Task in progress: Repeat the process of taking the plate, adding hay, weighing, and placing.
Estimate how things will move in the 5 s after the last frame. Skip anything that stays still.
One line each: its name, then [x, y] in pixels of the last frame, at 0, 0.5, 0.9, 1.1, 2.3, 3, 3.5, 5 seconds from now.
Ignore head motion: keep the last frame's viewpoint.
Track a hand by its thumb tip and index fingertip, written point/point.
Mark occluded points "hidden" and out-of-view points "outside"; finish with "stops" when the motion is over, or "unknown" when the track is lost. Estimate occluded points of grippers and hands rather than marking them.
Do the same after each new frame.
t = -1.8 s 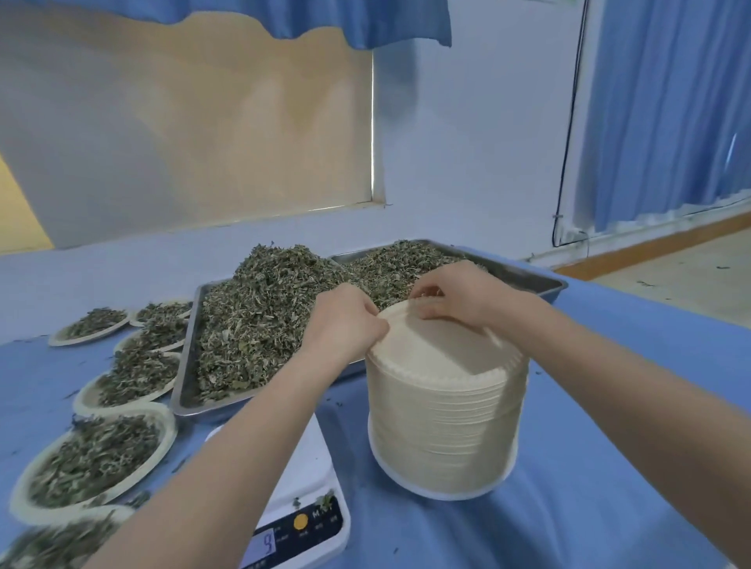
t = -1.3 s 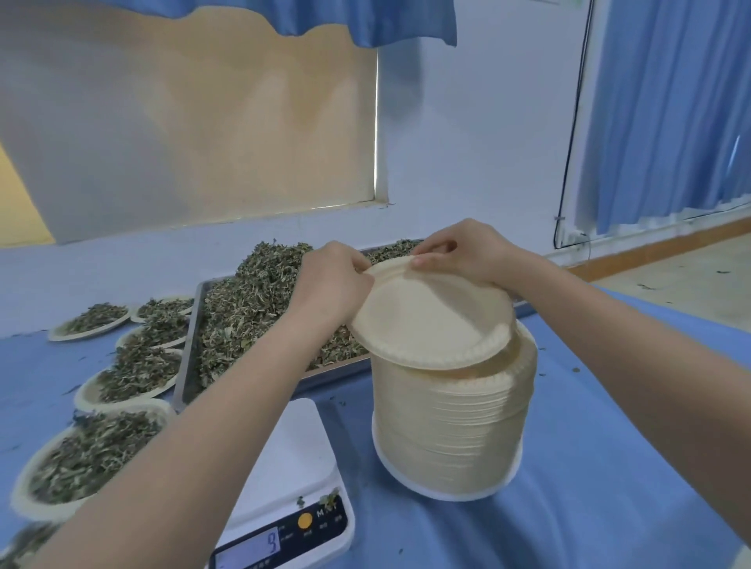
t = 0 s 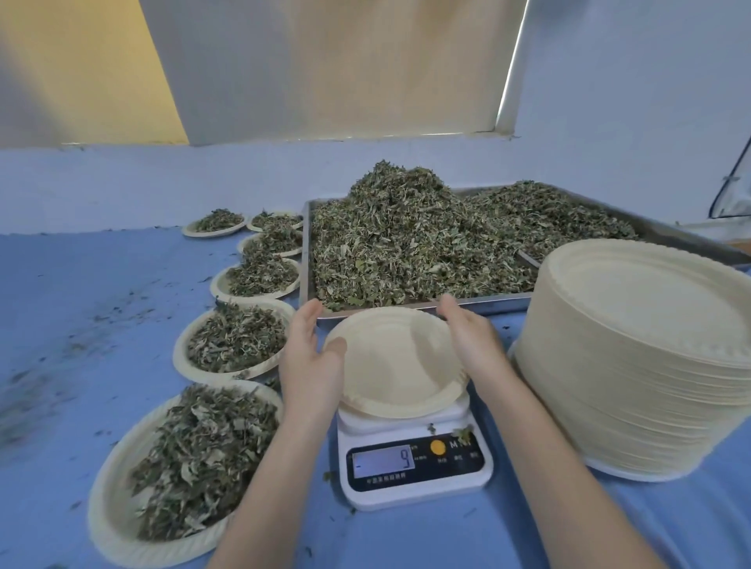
handful of dried hay: hidden hidden hidden hidden [360, 283] [400, 358] [400, 358] hidden
left hand: [337, 339]/[318, 294] [347, 320]/[323, 279] [351, 323]/[326, 277] [359, 302]/[331, 259] [346, 302]/[354, 297] [345, 326]/[360, 295] [374, 291]/[388, 239] [363, 290]/[376, 297]
right hand: [445, 290]/[431, 314] [476, 277]/[453, 272] [471, 276]/[449, 274] [446, 271]/[442, 264] [354, 305]/[346, 296] [384, 354]/[382, 302] [373, 276]/[404, 233] [364, 308]/[367, 305]

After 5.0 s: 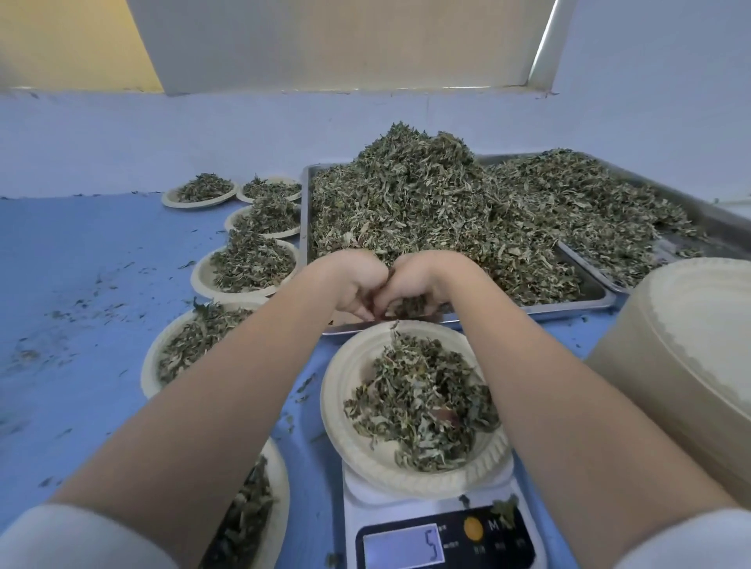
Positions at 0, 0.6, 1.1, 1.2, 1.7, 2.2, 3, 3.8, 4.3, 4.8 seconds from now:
handful of dried hay: [405, 305] [395, 261] [401, 312] [401, 312] [403, 257] [399, 256] [394, 307] hidden hidden hidden
left hand: [374, 292]/[389, 297] [375, 253]/[392, 243] [375, 303]/[372, 296] [374, 300]/[377, 294] [378, 256]/[386, 258] [374, 259]/[378, 257] [369, 285]/[382, 286] [382, 272]/[413, 253] [378, 264]/[410, 259] [341, 268]/[333, 244]
right hand: [375, 314]/[378, 308] [376, 254]/[369, 260] [385, 327]/[373, 309] [383, 318]/[368, 300] [390, 272]/[376, 250] [385, 272]/[369, 250] [375, 304]/[393, 295] [389, 255]/[415, 270] [386, 240]/[409, 257] [422, 235]/[423, 246]

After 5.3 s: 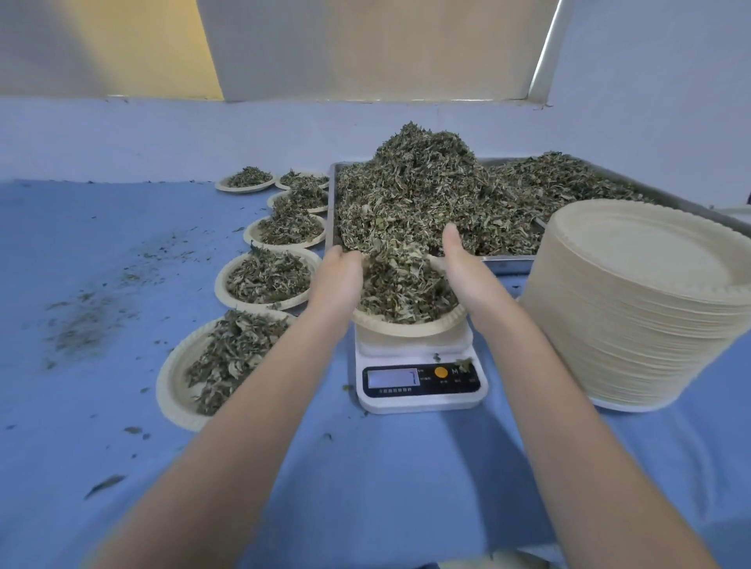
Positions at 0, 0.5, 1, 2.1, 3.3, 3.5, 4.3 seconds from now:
beige paper plate: [405, 298] [260, 224] [211, 209] [223, 192] [235, 202] stops
beige paper plate: [651, 249] hidden hidden hidden [635, 251] [642, 240] [409, 235]
left hand: [352, 252]/[344, 241] [201, 212]/[191, 200] [154, 204]/[148, 196] [234, 173]/[238, 174] [559, 217]/[562, 217] [549, 190]/[568, 206] [336, 213]/[334, 212]
right hand: [443, 220]/[436, 243] [255, 155]/[261, 161] [223, 149]/[230, 144] [254, 140]/[245, 149] [588, 207]/[591, 213] [598, 194]/[596, 191] [460, 209]/[457, 219]

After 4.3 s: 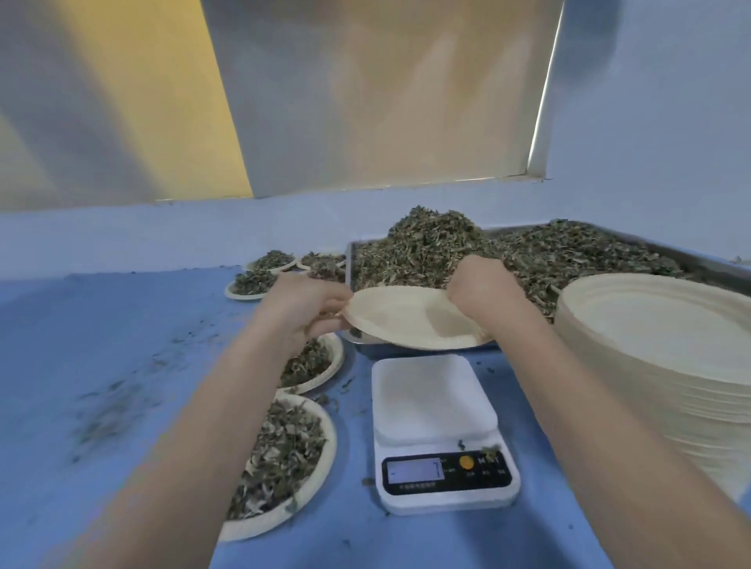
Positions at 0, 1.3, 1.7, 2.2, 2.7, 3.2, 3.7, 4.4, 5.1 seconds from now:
beige paper plate: [420, 317] [424, 381] stops
handful of dried hay: hidden hidden hidden hidden [401, 322] [393, 321] [398, 263] [420, 380] [420, 380]
left hand: [349, 300]/[347, 299] [362, 335]/[328, 309] [368, 340]/[334, 312] [401, 303]/[382, 269] [372, 308]/[382, 307] [390, 329]/[385, 329] [385, 267]/[395, 260] [380, 326]/[393, 303] [374, 328]/[367, 299]
right hand: [468, 287]/[466, 298] [511, 309]/[506, 302] [503, 311]/[495, 306] [442, 286]/[455, 264] [418, 308]/[411, 298] [391, 334]/[386, 302] [399, 279]/[394, 251] [403, 338]/[405, 297] [460, 311]/[448, 298]

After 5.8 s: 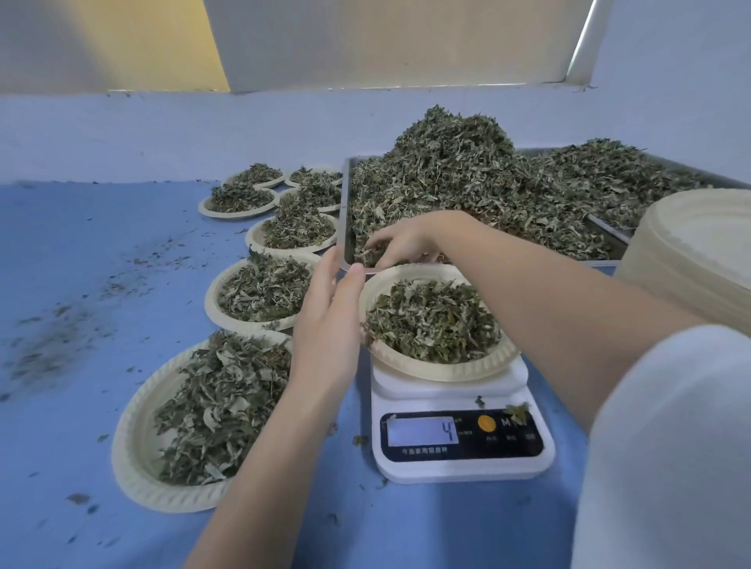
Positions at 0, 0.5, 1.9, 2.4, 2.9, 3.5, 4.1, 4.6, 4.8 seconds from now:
left hand: [355, 256]/[341, 228] [350, 256]/[335, 233] [359, 267]/[339, 239] [361, 267]/[347, 240] [353, 264]/[335, 240] [350, 265]/[330, 240] [348, 268]/[334, 247] stops
right hand: [369, 276]/[362, 245] [401, 237]/[386, 225] [426, 199]/[426, 198] [431, 253]/[462, 254] [357, 257]/[377, 238] [413, 202]/[407, 187] [414, 188]/[405, 172] [420, 207]/[402, 199] [428, 187]/[419, 195]

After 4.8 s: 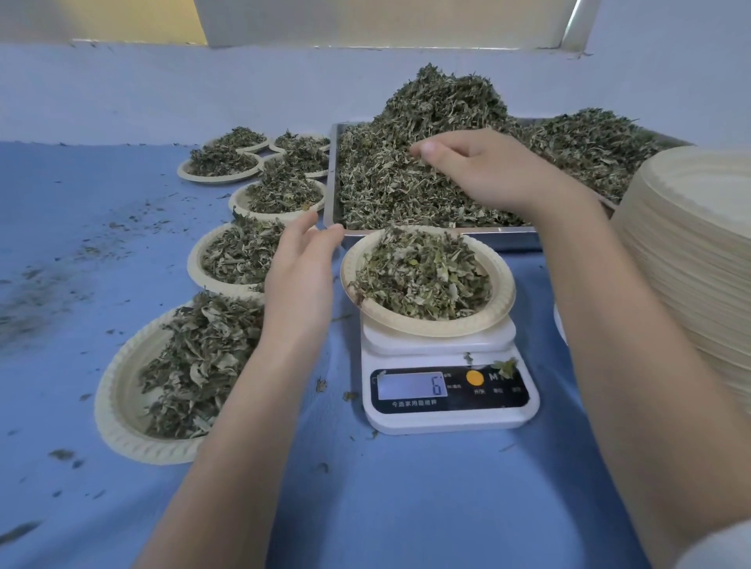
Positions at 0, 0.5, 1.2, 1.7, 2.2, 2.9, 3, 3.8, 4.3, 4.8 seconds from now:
left hand: [333, 220]/[323, 201] [340, 226]/[327, 205] [344, 227]/[332, 204] [350, 228]/[338, 207] [359, 223]/[342, 201] [336, 228]/[325, 204] [335, 227]/[322, 203] [343, 232]/[331, 207] [343, 230]/[328, 204] [338, 228]/[328, 204]
right hand: [422, 141]/[412, 153] [407, 162]/[411, 183] [417, 179]/[439, 222] [463, 235]/[475, 244] [390, 238]/[377, 230] [410, 190]/[406, 192] [411, 150]/[414, 173] [405, 177]/[425, 189] [401, 183]/[420, 192] [350, 229]/[340, 203]

